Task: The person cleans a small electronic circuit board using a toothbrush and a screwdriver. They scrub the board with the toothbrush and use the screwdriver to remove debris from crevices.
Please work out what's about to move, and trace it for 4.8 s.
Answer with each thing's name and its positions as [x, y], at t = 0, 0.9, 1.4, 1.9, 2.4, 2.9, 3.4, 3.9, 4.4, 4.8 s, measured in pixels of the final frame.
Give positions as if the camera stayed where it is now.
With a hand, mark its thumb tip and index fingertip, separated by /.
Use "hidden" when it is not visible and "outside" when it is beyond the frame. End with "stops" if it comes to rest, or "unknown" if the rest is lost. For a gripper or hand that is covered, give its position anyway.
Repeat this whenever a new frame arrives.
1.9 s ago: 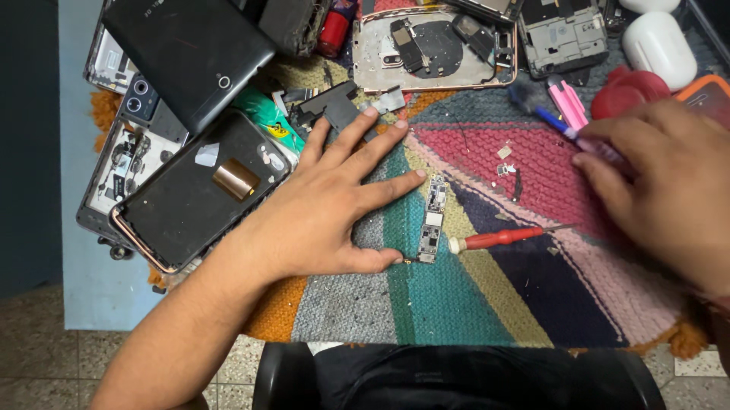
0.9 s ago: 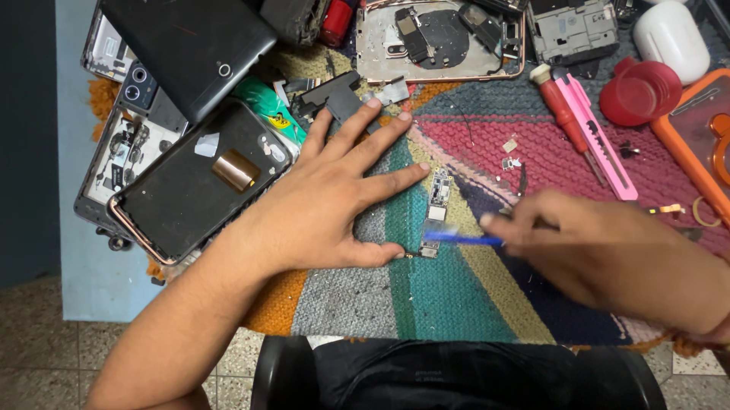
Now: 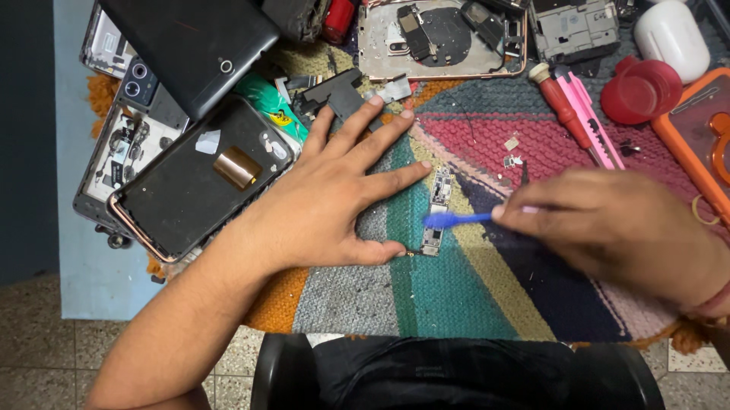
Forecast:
blue and pink toothbrush: [493, 216] [485, 238] [499, 192] [489, 216] [488, 229] [497, 199] [485, 235] [492, 207] [497, 194] [495, 197]
right hand: [529, 242]/[495, 225] [526, 250]/[495, 233] [533, 225]/[499, 205] [526, 230]/[499, 214] [524, 245]/[496, 231] [525, 224]/[496, 207] [520, 239]/[491, 231] [532, 228]/[501, 216] [534, 223]/[503, 201] [525, 224]/[497, 207]

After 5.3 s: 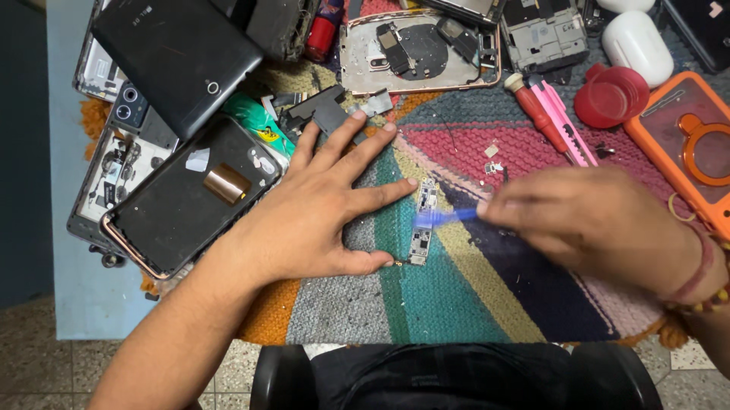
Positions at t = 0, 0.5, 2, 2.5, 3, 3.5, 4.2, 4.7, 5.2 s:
blue and pink toothbrush: [478, 213] [471, 241] [468, 238] [474, 209] [476, 194] [472, 220] [477, 205] [475, 213] [469, 242]
right hand: [516, 231]/[484, 212] [507, 243]/[476, 234] [502, 242]/[468, 232] [507, 232]/[481, 216] [507, 223]/[481, 208] [507, 232]/[484, 220] [510, 228]/[487, 216] [513, 230]/[488, 217] [502, 245]/[472, 235]

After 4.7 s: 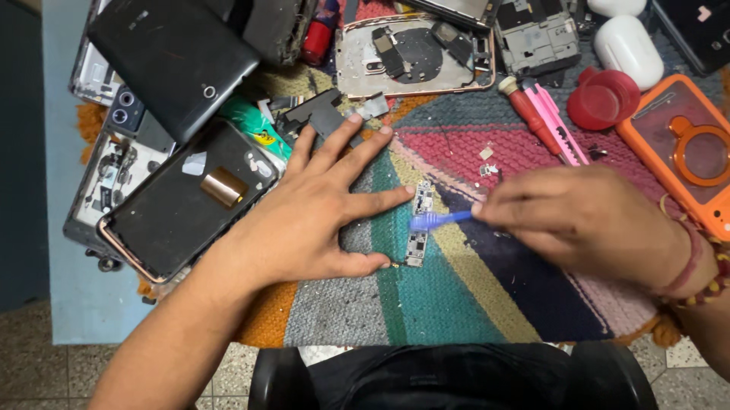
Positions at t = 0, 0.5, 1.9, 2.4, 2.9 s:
blue and pink toothbrush: [472, 214] [466, 243] [467, 239] [465, 225] [468, 209]
right hand: [509, 230]/[485, 218] [499, 244]/[469, 235] [488, 242]/[474, 236] [488, 241]/[474, 232] [498, 232]/[479, 219]

